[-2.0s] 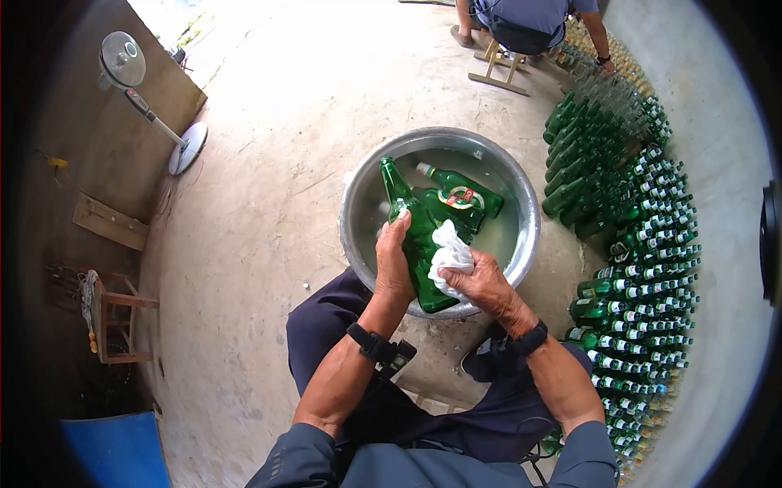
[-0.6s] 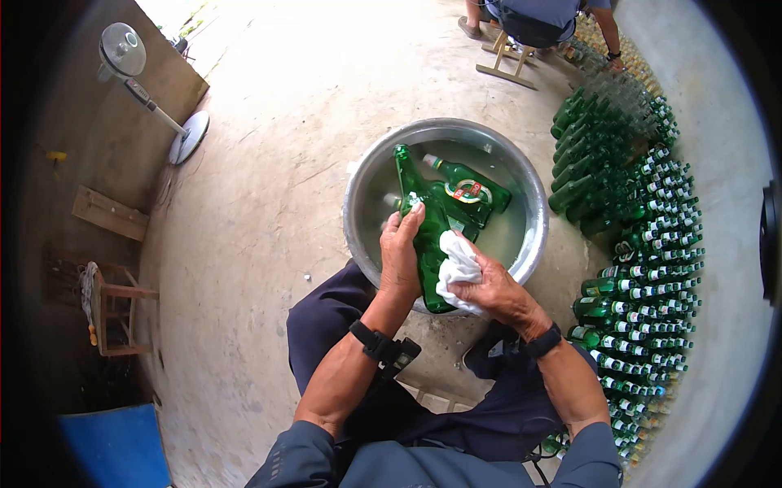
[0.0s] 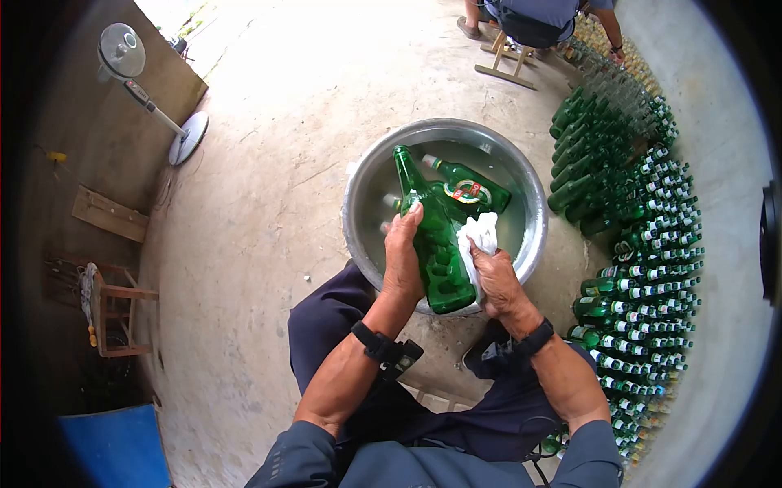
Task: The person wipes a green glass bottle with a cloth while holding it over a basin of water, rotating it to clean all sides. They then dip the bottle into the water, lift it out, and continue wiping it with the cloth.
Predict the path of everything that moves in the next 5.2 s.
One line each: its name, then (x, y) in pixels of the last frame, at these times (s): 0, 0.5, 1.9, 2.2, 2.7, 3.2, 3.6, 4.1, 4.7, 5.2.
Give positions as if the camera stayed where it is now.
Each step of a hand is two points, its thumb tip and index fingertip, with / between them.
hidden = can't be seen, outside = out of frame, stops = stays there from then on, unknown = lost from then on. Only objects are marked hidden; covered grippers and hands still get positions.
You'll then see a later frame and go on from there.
white cloth: (478, 245) (468, 243) (454, 253) (459, 239) (459, 263) (468, 251) (458, 267) (460, 245) (458, 245) (466, 275)
left hand: (414, 205)/(429, 205) (420, 207)/(430, 205) (406, 204)/(431, 202) (421, 211)/(439, 209) (432, 222)/(445, 222) (430, 218)/(444, 221) (420, 215)/(440, 214) (418, 212)/(435, 214) (421, 210)/(444, 212) (400, 203)/(420, 202)
right hand: (467, 237)/(454, 240) (446, 247)/(447, 245) (440, 264)/(451, 222) (446, 242)/(451, 236) (446, 273)/(460, 235) (453, 257)/(460, 243) (445, 274)/(447, 253) (449, 244)/(451, 251) (445, 274)/(460, 225) (461, 272)/(458, 239)

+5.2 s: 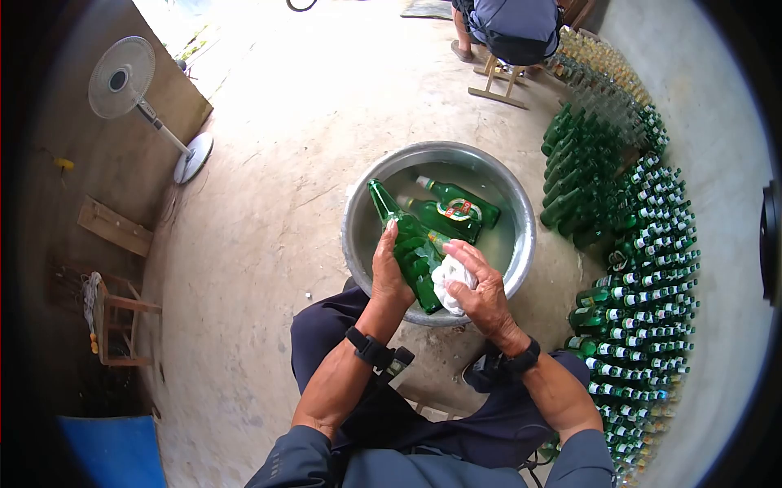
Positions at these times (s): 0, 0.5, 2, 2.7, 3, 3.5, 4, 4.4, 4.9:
green glass bottle: (412, 248) (420, 248) (432, 255) (421, 251) (419, 247) (423, 247) stops
white cloth: (452, 282) (449, 288) (451, 245) (443, 260) (446, 274) (452, 266) (460, 251) (458, 267) (464, 254)
left hand: (391, 218)/(410, 218) (407, 225)/(421, 228) (419, 227)/(440, 226) (409, 226)/(426, 230) (403, 224)/(416, 227) (412, 225)/(420, 230) (419, 229)/(424, 229) (423, 233)/(426, 233) (429, 233)/(423, 232)
right hand: (447, 279)/(444, 249) (437, 285)/(443, 260) (438, 256)/(451, 220) (433, 262)/(434, 241) (436, 279)/(434, 261) (442, 271)/(448, 255) (447, 249)/(448, 247) (443, 268)/(442, 256) (451, 245)/(453, 262)

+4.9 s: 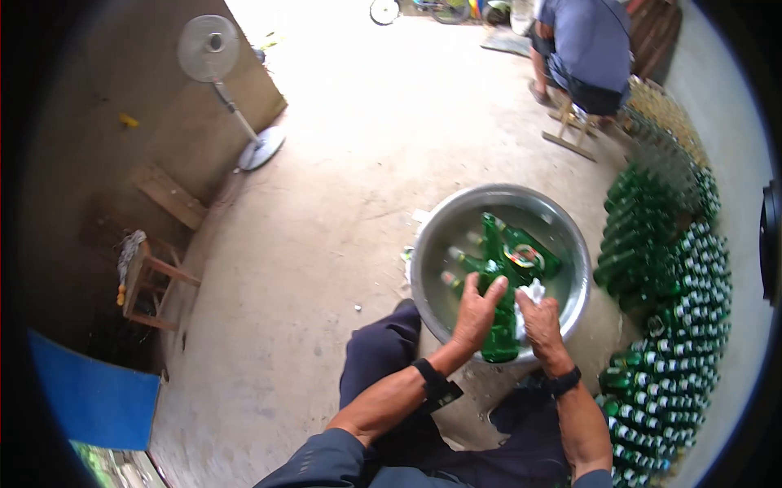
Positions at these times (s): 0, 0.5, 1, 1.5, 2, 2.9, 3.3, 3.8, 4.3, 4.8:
green glass bottle: (499, 292) (494, 290) (505, 292) (500, 289) (508, 294) (496, 294) (511, 302) (499, 296) stops
white cloth: (528, 301) (523, 309) (534, 300) (525, 318) (541, 292) (521, 315) (539, 281) (525, 297) (515, 322) (512, 318)
left hand: (502, 277)/(495, 274) (501, 274)/(493, 274) (503, 274)/(504, 272) (489, 269)/(504, 271) (498, 269)/(515, 281) (484, 268)/(503, 273) (504, 274)/(517, 287) (488, 272)/(503, 277) stops
right hand: (519, 290)/(516, 307) (508, 297)/(504, 304) (527, 282)/(520, 297) (517, 309)/(513, 298) (533, 280)/(535, 279) (510, 316)/(519, 306) (527, 281)/(532, 278) (513, 299)/(518, 293) (506, 321)/(512, 312) (508, 315)/(516, 307)

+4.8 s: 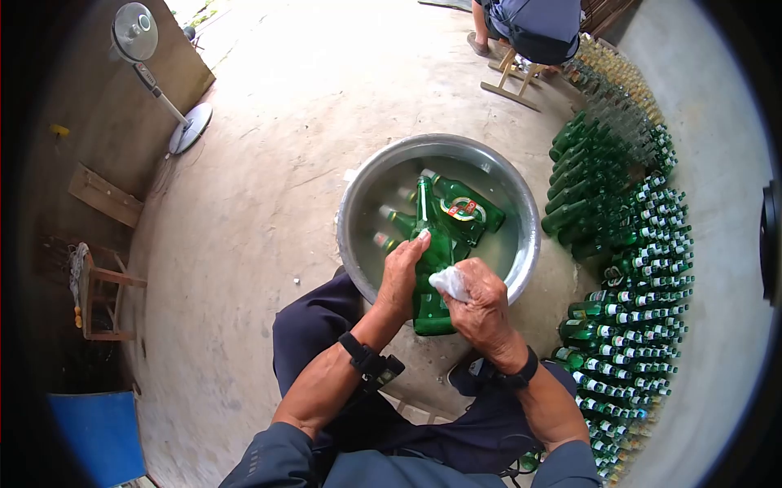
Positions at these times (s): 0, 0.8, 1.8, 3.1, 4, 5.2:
green glass bottle: (431, 259) (427, 254) (429, 252) (423, 241) (410, 246) (409, 244)
white cloth: (450, 283) (445, 296) (451, 292) (463, 275) (454, 272) (445, 280)
left hand: (420, 231)/(434, 235) (416, 228)/(432, 232) (414, 226)/(433, 231) (401, 212)/(425, 213) (400, 222)/(403, 225) (398, 222)/(404, 223)
right hand: (445, 281)/(452, 271) (440, 300)/(439, 285) (445, 294)/(443, 281) (449, 285)/(458, 263) (434, 275)/(435, 271) (429, 287)/(438, 248)

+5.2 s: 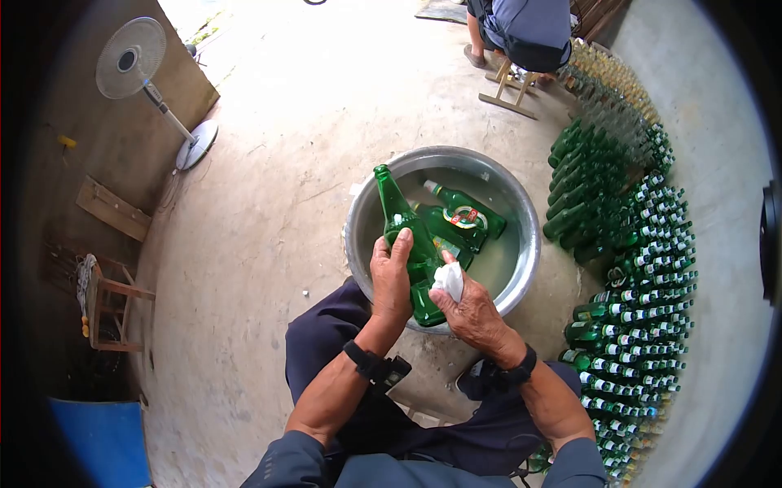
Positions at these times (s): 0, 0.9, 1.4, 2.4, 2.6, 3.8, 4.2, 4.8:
green glass bottle: (414, 249) (430, 254) (435, 255) (441, 262) (451, 260) (468, 243) (459, 236) (451, 242)
white cloth: (448, 281) (472, 272) (462, 266) (478, 258) (481, 260) (502, 242) (488, 257) (481, 249)
left hand: (403, 228)/(409, 229) (409, 226)/(431, 227) (426, 236)/(431, 238) (429, 240)/(434, 243) (444, 239)/(440, 240) (460, 209)/(465, 213) (451, 202)/(468, 210) (436, 205)/(451, 205)
right hand: (434, 287)/(441, 251) (462, 264)/(455, 251) (447, 267)/(454, 251) (464, 252)/(458, 268) (471, 251)/(461, 268) (492, 234)/(478, 253) (489, 251)/(485, 224) (474, 250)/(476, 212)

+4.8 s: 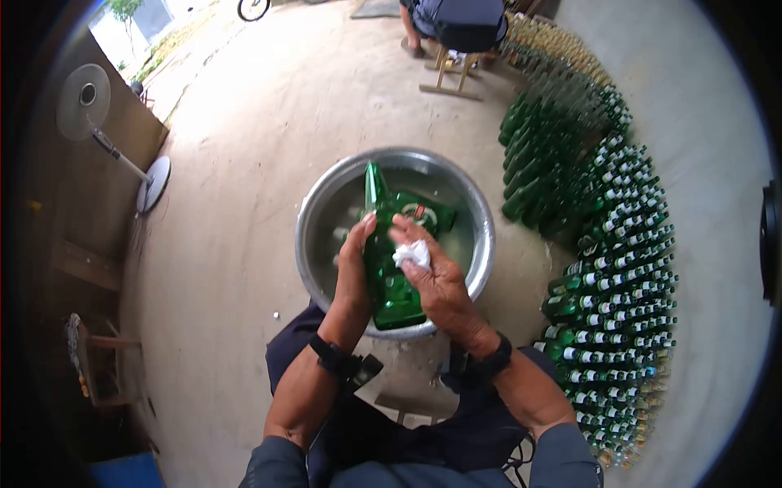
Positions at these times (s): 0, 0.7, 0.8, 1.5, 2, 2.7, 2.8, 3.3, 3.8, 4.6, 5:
green glass bottle: (386, 250) (398, 261) (403, 263) (398, 263) (404, 261) (404, 263) (413, 268) (391, 255) (378, 247) (361, 239) (313, 244)
white cloth: (412, 255) (418, 234) (427, 225) (418, 230) (418, 243) (419, 244) (430, 230) (413, 262) (425, 270) (414, 257) (444, 243)
left hand: (363, 216)/(381, 212) (378, 224)/(399, 226) (385, 227)/(403, 229) (375, 226)/(390, 222) (385, 221)/(405, 220) (382, 224)/(401, 223) (394, 234)/(409, 233) (372, 222)/(387, 220) (348, 212)/(379, 213) (327, 209)/(356, 205) (270, 215)/(300, 209)
right hand: (404, 257)/(401, 218) (409, 238)/(409, 204) (416, 227)/(415, 198) (413, 233)/(417, 205) (416, 245)/(411, 219) (415, 246)/(416, 215) (424, 232)/(424, 208) (405, 268)/(419, 223) (416, 269)/(424, 231) (400, 257)/(397, 241) (432, 224)/(426, 235)

